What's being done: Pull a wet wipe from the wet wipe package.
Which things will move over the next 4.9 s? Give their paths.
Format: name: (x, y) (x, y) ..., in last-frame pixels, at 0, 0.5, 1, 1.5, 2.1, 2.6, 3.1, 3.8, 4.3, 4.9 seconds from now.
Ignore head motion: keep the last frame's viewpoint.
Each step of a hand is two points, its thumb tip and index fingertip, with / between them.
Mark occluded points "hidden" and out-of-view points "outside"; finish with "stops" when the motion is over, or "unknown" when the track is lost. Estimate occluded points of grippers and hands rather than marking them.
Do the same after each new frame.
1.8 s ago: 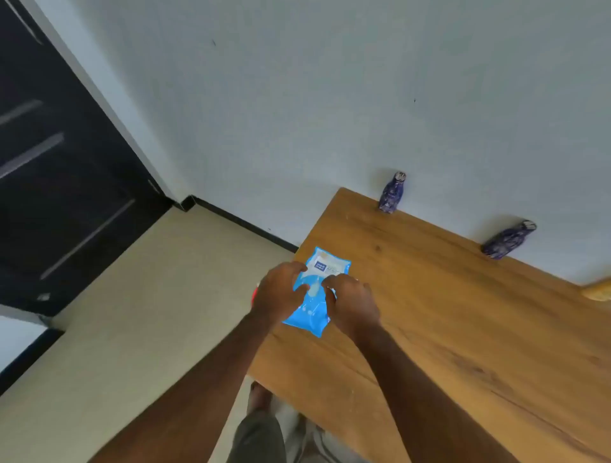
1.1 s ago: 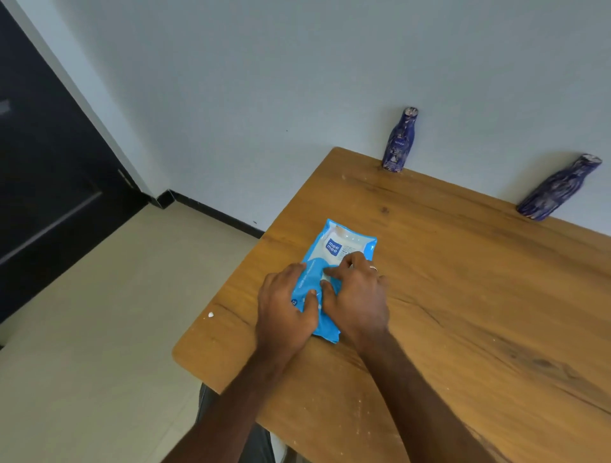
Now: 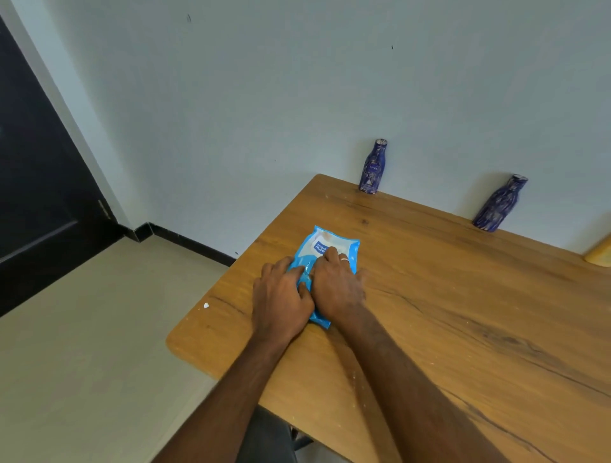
light blue wet wipe package: (315, 271) (317, 274) (317, 276) (322, 278) (327, 282) (320, 284) stops
white wet wipe: hidden hidden (320, 261) (320, 250) (328, 215) (372, 237) (368, 229) (368, 230) (385, 218) (377, 208)
left hand: (306, 279)/(300, 261) (303, 281)/(297, 262) (305, 279)/(297, 259) (309, 277)/(299, 257) (311, 267)/(299, 250) (372, 224)/(368, 226) (360, 200)/(372, 205) (373, 196)/(366, 188) (359, 176)/(366, 189) (383, 158)/(379, 169)
right hand: (316, 274)/(319, 270) (328, 259)/(328, 256) (319, 258)/(316, 254) (323, 233)/(321, 234) (358, 161)/(354, 165) (375, 159)/(377, 168) (393, 214)/(401, 193) (381, 224)/(391, 195) (412, 196)/(407, 197) (397, 194)/(390, 202)

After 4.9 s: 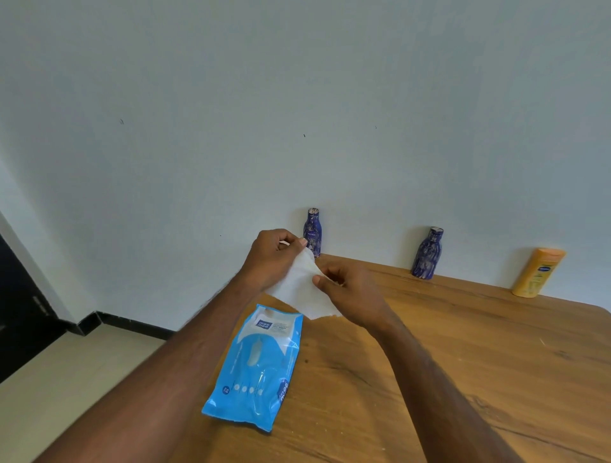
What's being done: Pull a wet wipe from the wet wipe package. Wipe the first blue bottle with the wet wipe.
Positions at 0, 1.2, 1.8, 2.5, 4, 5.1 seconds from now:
white wet wipe: (304, 287) (344, 275) (372, 284) (434, 286) (430, 312) (458, 326)
dark blue lotion bottle: (312, 232) (315, 233) (340, 253) (389, 322) (395, 350) (398, 332)
left hand: (302, 238)/(301, 248) (321, 239)/(304, 225) (343, 247)/(335, 242) (380, 307)/(398, 306) (393, 325)/(418, 335) (402, 334)/(409, 326)
right hand: (317, 273)/(314, 280) (356, 267)/(356, 261) (384, 276)/(383, 269) (432, 302)/(426, 314) (447, 315)/(434, 307) (474, 330)/(454, 338)

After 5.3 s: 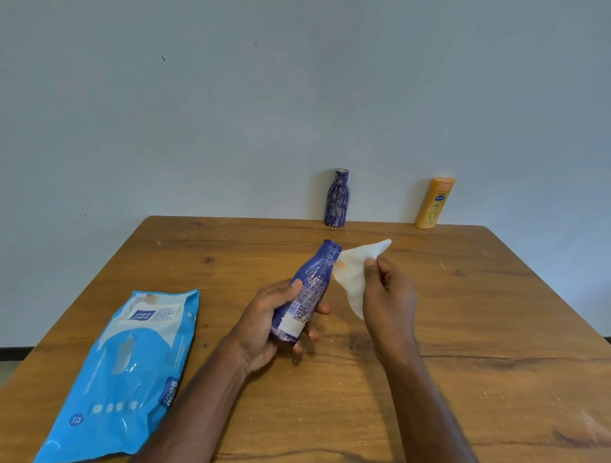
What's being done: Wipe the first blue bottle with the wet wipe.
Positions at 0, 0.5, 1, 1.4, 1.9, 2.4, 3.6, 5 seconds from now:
white wet wipe: (356, 270) (326, 244) (332, 239) (334, 240) (326, 253) (371, 272) (353, 266) (315, 250)
dark blue lotion bottle: (306, 292) (306, 298) (311, 300) (313, 301) (304, 290) (319, 313) (309, 303) (296, 296)
left hand: (305, 283)/(326, 287) (312, 280)/(328, 292) (317, 281)/(331, 295) (316, 283)/(332, 295) (307, 274)/(324, 294) (315, 294)/(339, 311) (307, 285)/(332, 302) (290, 269)/(323, 287)
right hand: (370, 259)/(353, 268) (322, 274)/(325, 245) (331, 268)/(338, 240) (331, 268)/(337, 242) (333, 269)/(315, 274) (380, 271)/(367, 265) (363, 256)/(344, 254) (312, 279)/(312, 253)

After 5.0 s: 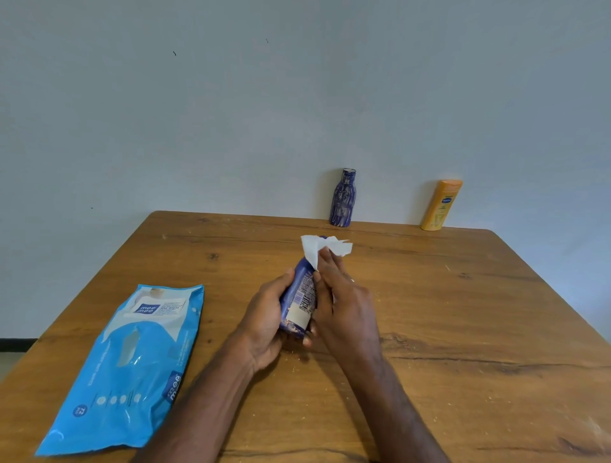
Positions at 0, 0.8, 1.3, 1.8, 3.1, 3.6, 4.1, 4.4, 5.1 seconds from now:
white wet wipe: (322, 248) (296, 254) (289, 260) (280, 264) (314, 251) (294, 263) (330, 244) (343, 238) (327, 243)
dark blue lotion bottle: (302, 293) (300, 299) (295, 292) (289, 288) (304, 285) (307, 295) (316, 293) (323, 296) (310, 288)
left hand: (297, 266)/(330, 285) (298, 271)/(327, 297) (290, 269)/(321, 282) (289, 267)/(315, 279) (317, 286)/(317, 271) (318, 298)/(322, 279) (335, 308)/(333, 274) (331, 297)/(329, 273) (323, 288)/(324, 263)
right hand: (318, 277)/(319, 251) (309, 282)/(300, 255) (301, 289)/(292, 261) (293, 292)/(281, 266) (323, 275)/(316, 258) (307, 290)/(299, 263) (333, 272)/(329, 250) (347, 265)/(348, 241) (325, 274)/(322, 251)

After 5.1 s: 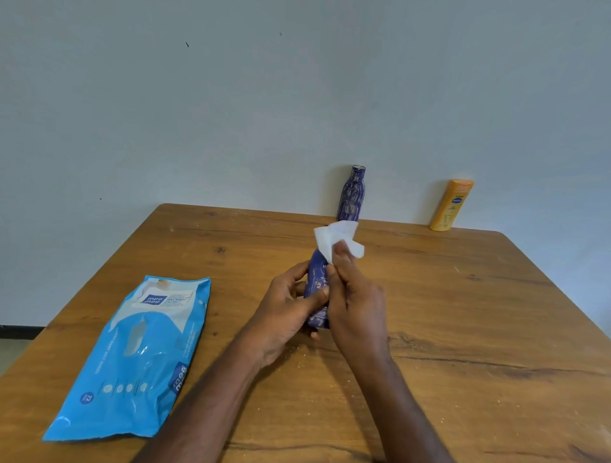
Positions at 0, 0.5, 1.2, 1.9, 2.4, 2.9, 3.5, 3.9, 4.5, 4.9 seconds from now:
white wet wipe: (336, 239) (321, 247) (324, 248) (318, 248) (310, 254) (336, 243) (336, 240) (284, 275) (288, 263) (322, 247)
dark blue lotion bottle: (318, 284) (308, 268) (309, 265) (305, 263) (297, 256) (320, 266) (323, 270) (293, 247) (281, 246) (311, 268)
left hand: (331, 284)/(333, 259) (299, 265)/(318, 252) (298, 265)/(315, 253) (293, 265)/(311, 261) (292, 256)/(293, 248) (312, 268)/(331, 267) (308, 271)/(329, 273) (283, 266)/(298, 261) (279, 266)/(293, 259) (306, 272)/(321, 256)
right hand: (334, 270)/(331, 247) (329, 275)/(326, 248) (335, 272)/(330, 247) (326, 273)/(318, 255) (317, 279)/(301, 274) (333, 269)/(333, 245) (338, 268)/(339, 241) (306, 298)/(289, 285) (304, 291)/(292, 267) (320, 275)/(319, 245)

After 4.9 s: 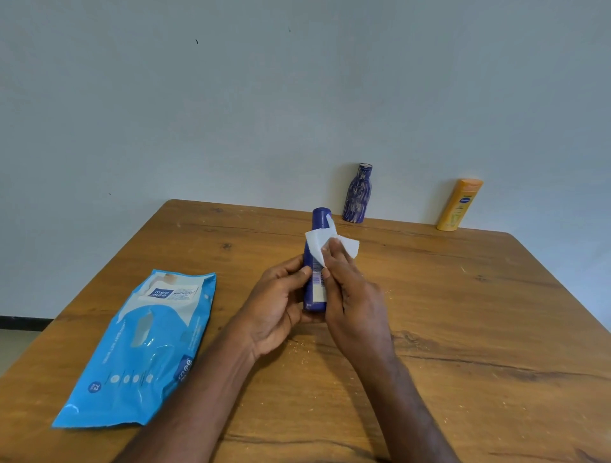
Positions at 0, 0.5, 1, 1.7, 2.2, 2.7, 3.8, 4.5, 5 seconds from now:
white wet wipe: (327, 243) (324, 239) (308, 263) (319, 277) (309, 256) (343, 239) (343, 238) (308, 257) (322, 260)
dark blue lotion bottle: (316, 264) (321, 275) (302, 254) (315, 275) (310, 261) (326, 267) (331, 287) (310, 253) (311, 249)
left hand: (311, 269)/(326, 253) (318, 272)/(334, 256) (293, 263)/(307, 254) (309, 279)/(327, 272) (310, 273)/(322, 256) (310, 273)/(323, 256) (342, 299)/(344, 272) (306, 265)/(323, 255) (313, 269)/(324, 255)
right hand: (325, 272)/(325, 242) (322, 275)/(325, 237) (330, 272)/(316, 274) (334, 273)/(332, 254) (318, 283)/(313, 256) (341, 261)/(335, 247) (341, 260)/(350, 231) (323, 283)/(317, 263) (335, 283)/(327, 284)

